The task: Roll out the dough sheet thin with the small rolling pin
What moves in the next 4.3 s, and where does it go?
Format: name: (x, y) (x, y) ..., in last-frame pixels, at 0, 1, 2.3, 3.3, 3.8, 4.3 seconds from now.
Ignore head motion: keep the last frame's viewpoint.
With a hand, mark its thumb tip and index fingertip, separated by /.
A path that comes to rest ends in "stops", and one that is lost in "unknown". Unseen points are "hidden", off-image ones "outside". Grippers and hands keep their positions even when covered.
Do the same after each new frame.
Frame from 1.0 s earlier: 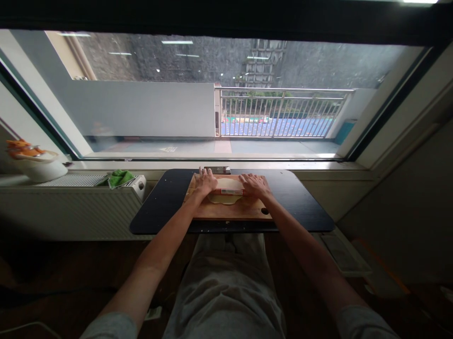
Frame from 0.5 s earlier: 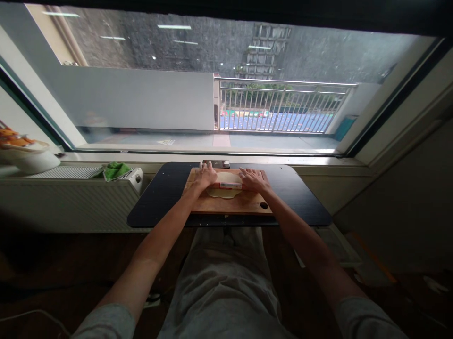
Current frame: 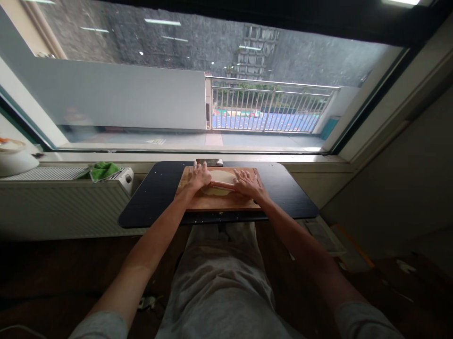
small wooden rolling pin with red label: (223, 186) (217, 191) (221, 177) (218, 179) (217, 184) (217, 189)
right hand: (234, 179)/(234, 168) (229, 191)/(227, 184) (237, 162)/(238, 168) (224, 174)/(223, 164) (226, 179)/(223, 170) (226, 192)/(223, 181)

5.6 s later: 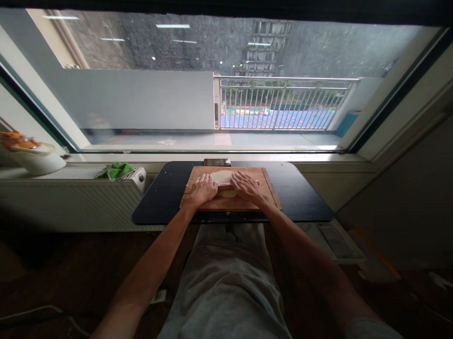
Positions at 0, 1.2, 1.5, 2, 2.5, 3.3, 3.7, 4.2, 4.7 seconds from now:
left hand: (215, 181)/(212, 177) (221, 184)/(216, 178) (221, 186)/(217, 179) (218, 175)/(216, 169) (210, 182)/(210, 175) (214, 180)/(211, 169) (218, 178)/(220, 169) stops
right hand: (232, 181)/(230, 174) (232, 184)/(231, 173) (234, 190)/(231, 177) (235, 175)/(233, 168) (242, 183)/(242, 176) (243, 180)/(243, 165) (241, 180)/(239, 167) (239, 182)/(236, 165) (239, 185)/(235, 169)

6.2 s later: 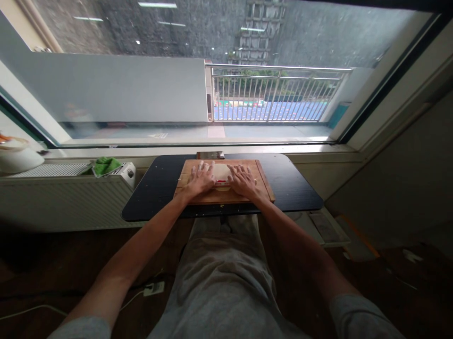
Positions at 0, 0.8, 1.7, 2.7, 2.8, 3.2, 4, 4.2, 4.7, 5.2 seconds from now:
small wooden rolling pin with red label: (221, 183) (220, 180) (223, 190) (219, 178) (220, 177) (220, 175) (221, 185) (220, 187) (220, 184) (220, 174)
left hand: (213, 175)/(213, 162) (213, 174)/(212, 160) (215, 183)/(215, 172) (213, 163)/(212, 158) (212, 160)/(213, 155) (214, 158)/(212, 155) (215, 178)/(217, 168) (216, 181)/(218, 172) (218, 174)/(218, 167) (218, 161)/(217, 159)
right hand: (231, 175)/(229, 164) (229, 173)/(227, 163) (230, 185)/(229, 173) (228, 167)/(225, 158) (227, 164)/(226, 157) (226, 161)/(225, 160) (226, 180)/(223, 168) (224, 184)/(222, 172) (224, 178)/(220, 164) (224, 158)/(223, 152)

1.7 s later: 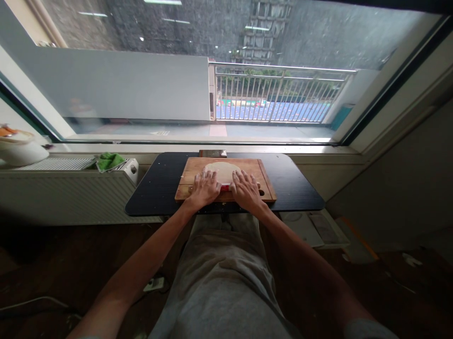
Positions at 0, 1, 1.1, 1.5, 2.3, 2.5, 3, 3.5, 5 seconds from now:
small wooden rolling pin with red label: (224, 188) (221, 176) (221, 175) (222, 174) (222, 184) (221, 186) (222, 183) (222, 172) (222, 180)
left hand: (217, 181)/(218, 170) (215, 162)/(215, 157) (215, 158)/(216, 154) (216, 157)/(214, 153) (217, 176)/(219, 167) (218, 180)/(220, 170) (220, 173)/(220, 166) (220, 160)/(219, 158) (211, 181)/(209, 169)
right hand: (232, 183)/(231, 172) (230, 166)/(227, 157) (230, 163)/(229, 156) (229, 159)/(228, 159) (228, 179)/(225, 167) (226, 183)/(224, 171) (226, 177)/(222, 163) (227, 157)/(226, 151) (237, 181)/(235, 170)

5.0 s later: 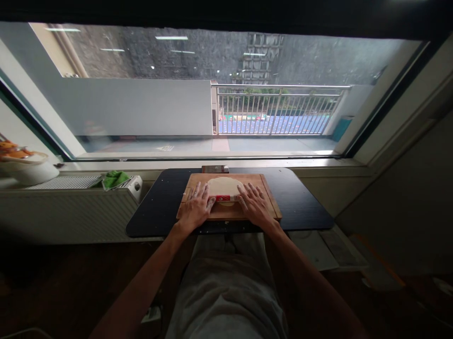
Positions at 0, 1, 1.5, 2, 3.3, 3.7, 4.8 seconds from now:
small wooden rolling pin with red label: (224, 198) (223, 188) (224, 180) (224, 181) (224, 196) (223, 188) (224, 188)
left hand: (212, 198)/(211, 186) (217, 187)/(216, 179) (219, 181)/(216, 174) (221, 178)/(218, 175) (219, 199)/(220, 189) (217, 180)/(217, 170) (218, 182)/(214, 177)
right hand: (239, 198)/(237, 187) (233, 186)/(231, 175) unknown

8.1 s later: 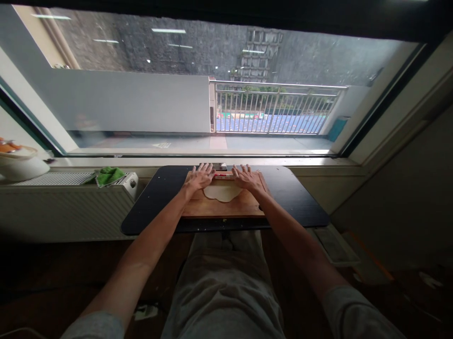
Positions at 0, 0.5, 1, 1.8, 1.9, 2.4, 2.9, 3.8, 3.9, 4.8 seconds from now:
small wooden rolling pin with red label: (223, 177) (221, 177) (221, 184) (223, 178) (223, 181) (222, 190) (221, 194) (221, 203) (219, 196) (237, 167)
left hand: (214, 172)/(213, 164) (213, 175)/(210, 171) (211, 188)/(208, 179) (215, 177)/(213, 174) (214, 181)/(212, 177) (209, 197)/(212, 188) (212, 194)/(213, 192) (203, 201)/(209, 192) (191, 190)/(196, 183) (213, 178)/(208, 177)
right hand: (232, 173)/(233, 166) (235, 180)/(232, 173) (235, 190)/(233, 178) (236, 181)/(230, 174) (234, 184)/(232, 175) (237, 194)/(233, 186) (238, 198)/(232, 192) (238, 206)/(231, 198) (241, 202)/(236, 193) (235, 180)/(237, 177)

